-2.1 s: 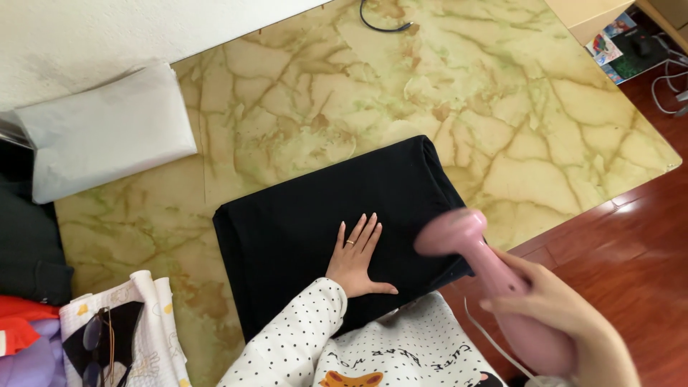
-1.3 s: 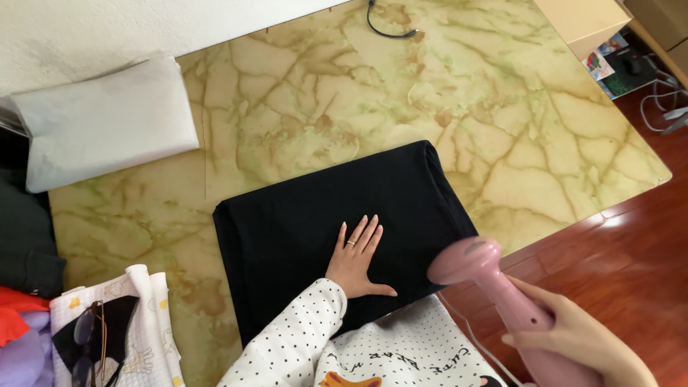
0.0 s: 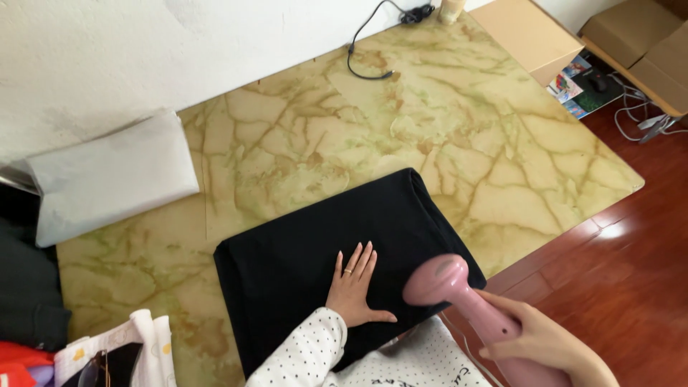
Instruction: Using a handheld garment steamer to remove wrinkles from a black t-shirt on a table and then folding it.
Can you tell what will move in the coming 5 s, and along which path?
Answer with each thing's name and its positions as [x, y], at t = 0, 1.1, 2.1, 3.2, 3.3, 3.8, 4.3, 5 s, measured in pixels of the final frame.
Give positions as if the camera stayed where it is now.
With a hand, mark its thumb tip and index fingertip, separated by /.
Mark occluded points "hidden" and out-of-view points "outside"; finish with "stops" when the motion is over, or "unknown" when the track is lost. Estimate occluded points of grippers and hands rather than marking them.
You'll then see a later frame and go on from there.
pink handheld garment steamer: [490, 322] [453, 287] [441, 236] [440, 223] [429, 218] [491, 293] [484, 298] [507, 325]
left hand: [397, 320]/[374, 252] [394, 321]/[380, 253] [378, 230]/[365, 201] [366, 219]/[360, 198] [363, 221]/[360, 199] [365, 222]/[360, 198] [389, 266]/[384, 238] [413, 315]/[395, 256]
right hand: [482, 353]/[465, 293] [444, 311]/[440, 257] [426, 251]/[435, 210] [423, 242]/[425, 197] [411, 234]/[414, 192] [480, 317]/[468, 265] [471, 323]/[465, 271] [496, 359]/[480, 296]

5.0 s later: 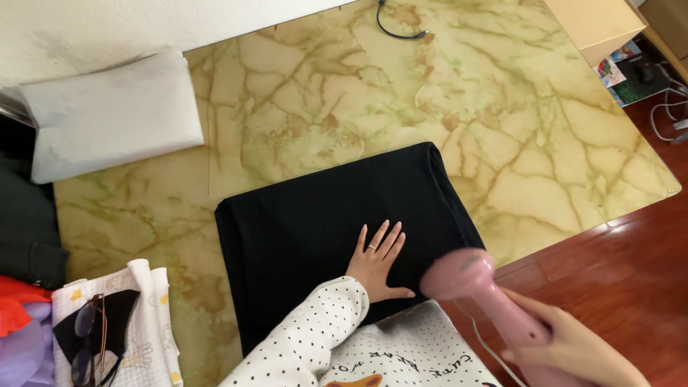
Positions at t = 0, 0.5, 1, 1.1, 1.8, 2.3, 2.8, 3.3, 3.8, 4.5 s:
pink handheld garment steamer: [516, 322] [494, 305] [487, 286] [491, 285] [483, 254] [493, 270] [506, 275] [392, 299] [411, 334] [365, 353]
left hand: [414, 296]/[403, 234] [415, 297]/[402, 234] [414, 298]/[402, 234] [414, 297]/[402, 234] [413, 299]/[403, 236] [413, 293]/[397, 232] [318, 287]/[301, 254] [297, 280]/[290, 253] [282, 280]/[276, 252] [278, 289]/[273, 257]
right hand: [500, 354]/[490, 289] [477, 331]/[470, 271] [469, 307]/[474, 251] [473, 306]/[477, 251] [456, 271]/[472, 218] [482, 289]/[475, 242] [498, 303]/[493, 253] [400, 328]/[360, 269] [407, 372]/[389, 299] outside/[354, 316]

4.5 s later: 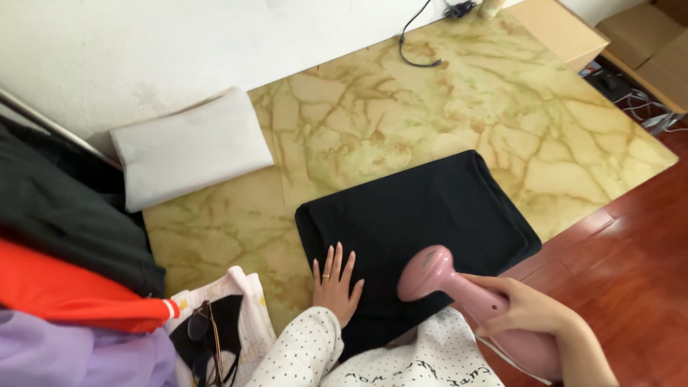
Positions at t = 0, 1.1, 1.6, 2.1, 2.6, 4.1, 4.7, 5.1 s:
pink handheld garment steamer: [478, 303] [423, 301] [436, 306] [466, 318] [425, 317] [510, 304] [473, 301] [368, 242]
left hand: [363, 280]/[354, 252] [340, 290]/[345, 263] [338, 289]/[342, 265] [338, 288]/[343, 264] [338, 289]/[342, 265] [394, 292]/[389, 261] [339, 257]/[331, 232] [332, 259]/[317, 234]
right hand: [478, 334]/[455, 279] [431, 332]/[397, 280] [446, 337]/[407, 282] [483, 351]/[432, 301] [436, 349]/[397, 292] [493, 319]/[497, 275] [461, 322]/[456, 269] [351, 262]/[357, 212]

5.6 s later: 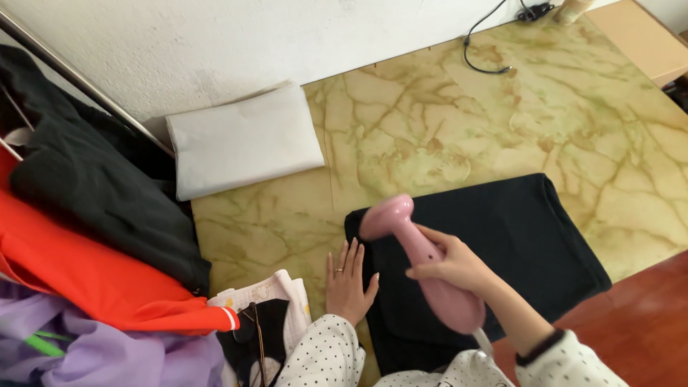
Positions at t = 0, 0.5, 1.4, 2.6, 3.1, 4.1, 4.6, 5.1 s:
pink handheld garment steamer: [424, 256] [448, 289] [487, 336] [524, 320] [526, 310] [521, 294] [542, 276] [575, 260]
left hand: [377, 274]/[362, 244] [369, 270]/[367, 245] [379, 280]/[373, 250] [442, 317]/[444, 279] [444, 316]/[444, 277] [445, 316]/[447, 279] [446, 314]/[445, 276] [492, 295]/[482, 260]
right hand: [411, 273]/[407, 224] [439, 313]/[425, 260] [481, 363]/[458, 296] [507, 332]/[511, 282] [510, 321]/[510, 275] [505, 301]/[515, 261] [524, 280]/[540, 244] [560, 268]/[555, 229]

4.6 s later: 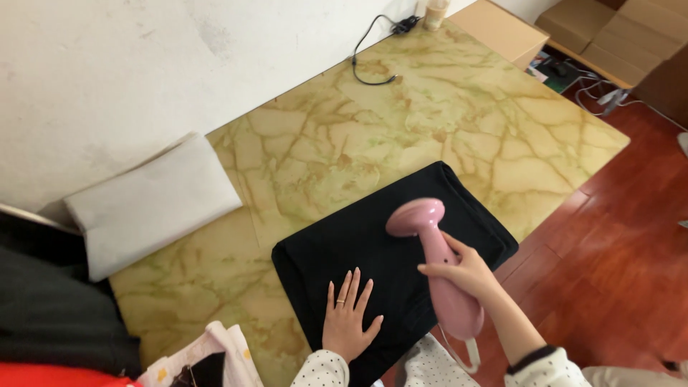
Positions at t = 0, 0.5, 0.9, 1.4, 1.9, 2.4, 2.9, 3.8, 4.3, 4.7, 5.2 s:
pink handheld garment steamer: [439, 258] [459, 236] [458, 203] [456, 204] [492, 241] [515, 266] [531, 285] [501, 235] [492, 216] [484, 209] [520, 253]
left hand: [382, 316]/[371, 280] [418, 285]/[403, 255] [431, 273]/[415, 244] [430, 274]/[414, 245] [413, 242]/[409, 220] [416, 242]/[412, 219] [419, 326]/[399, 286] [425, 257]/[417, 229] stops
right hand: [421, 266]/[435, 228] [445, 247]/[443, 213] [447, 213]/[437, 184] [446, 216]/[436, 182] [480, 255]/[473, 218] [506, 284]/[488, 242] [529, 307]/[497, 263] [487, 254]/[487, 212] [480, 226]/[476, 197] [469, 219]/[467, 189] [505, 269]/[499, 226]

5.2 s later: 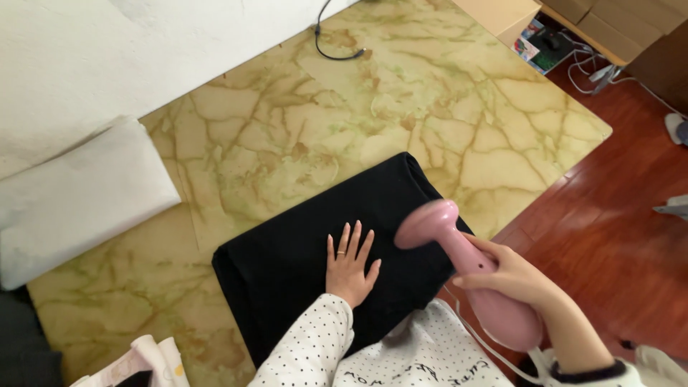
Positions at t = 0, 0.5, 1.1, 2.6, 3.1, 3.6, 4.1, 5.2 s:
pink handheld garment steamer: [473, 267] [501, 296] [456, 234] [460, 250] [472, 270] [510, 306] [499, 294] [483, 280]
right hand: [454, 286]/[456, 233] [484, 318]/[469, 263] [436, 251]/[441, 205] [444, 268]/[445, 223] [458, 290]/[451, 245] [494, 330]/[482, 272] [483, 315]/[473, 262] [467, 300]/[466, 249]

